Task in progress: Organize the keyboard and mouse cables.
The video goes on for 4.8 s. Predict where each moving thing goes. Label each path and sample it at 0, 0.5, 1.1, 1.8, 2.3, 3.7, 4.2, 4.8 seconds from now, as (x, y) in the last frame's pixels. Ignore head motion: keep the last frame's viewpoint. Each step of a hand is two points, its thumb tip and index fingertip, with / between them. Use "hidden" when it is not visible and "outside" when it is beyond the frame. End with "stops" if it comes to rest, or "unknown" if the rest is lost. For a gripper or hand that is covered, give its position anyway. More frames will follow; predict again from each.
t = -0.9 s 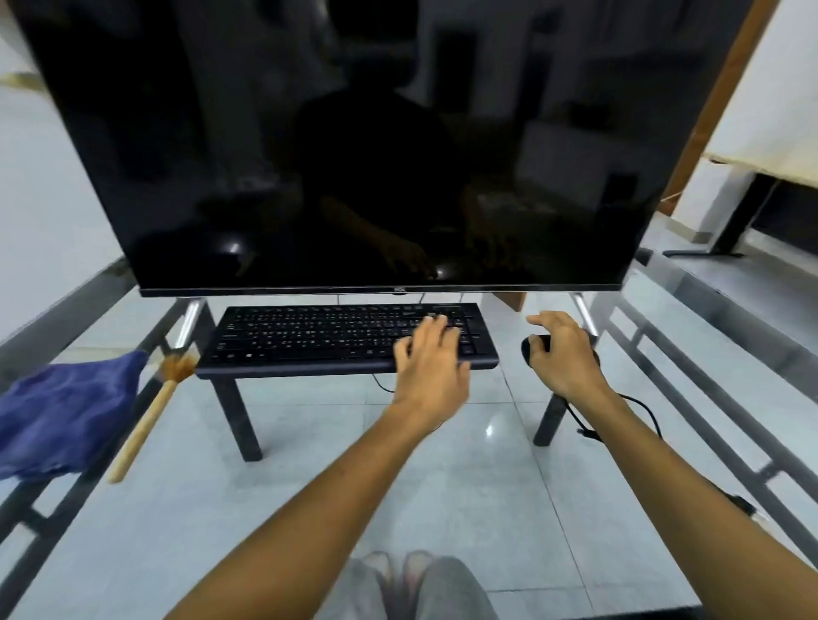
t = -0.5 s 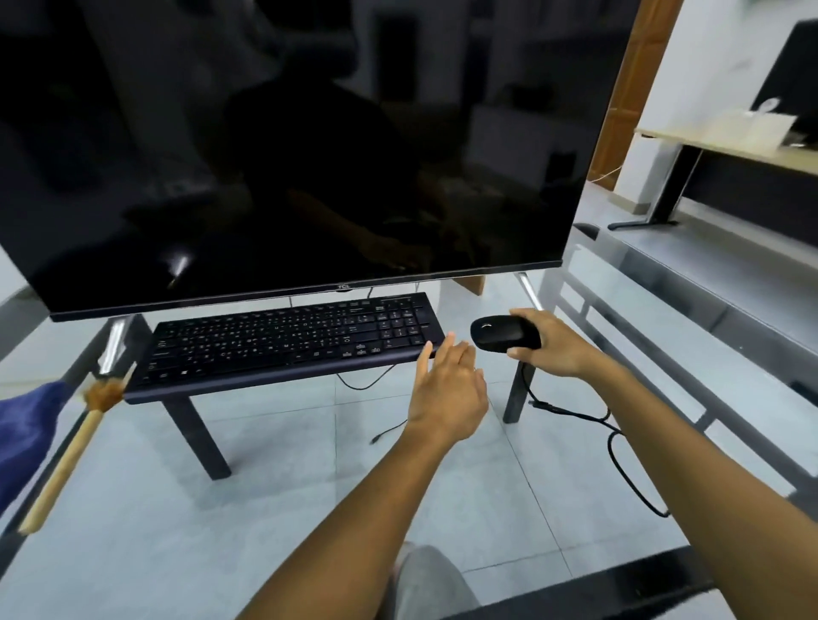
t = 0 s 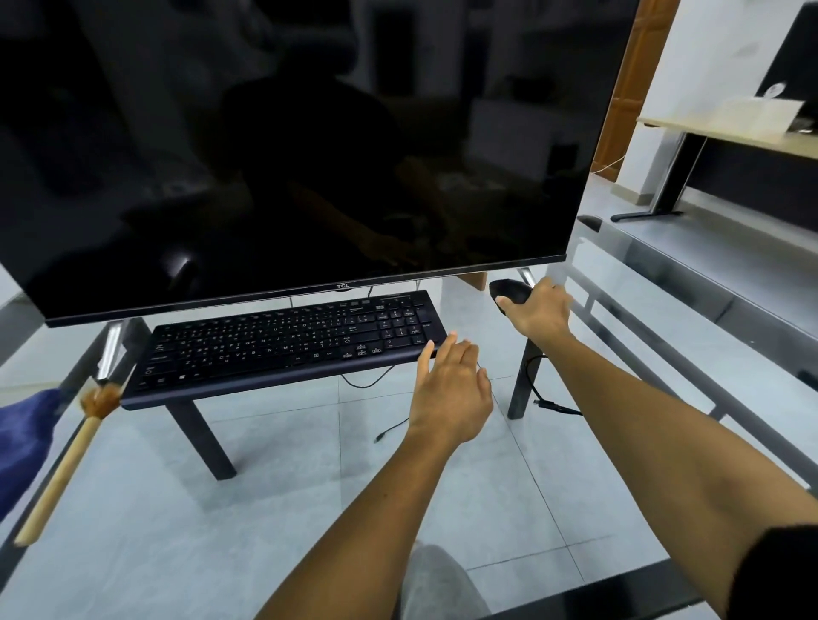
thick black cable: (547, 400) (547, 400) (557, 418) (433, 407) (369, 415) (319, 374) (312, 386) (404, 362)
left hand: (481, 362)/(473, 335) (497, 368)/(499, 347) (495, 353)/(513, 374) (360, 311)/(392, 302) (287, 259)/(340, 236) (293, 351)/(316, 399) (291, 333)/(298, 375) (395, 319)/(397, 325)
right hand: (499, 297)/(539, 289) (578, 358)/(589, 369) (560, 357)/(547, 376) (374, 326)/(392, 381) (354, 359)/(344, 399) (351, 346)/(339, 355) (320, 364)/(298, 362) (413, 340)/(412, 323)

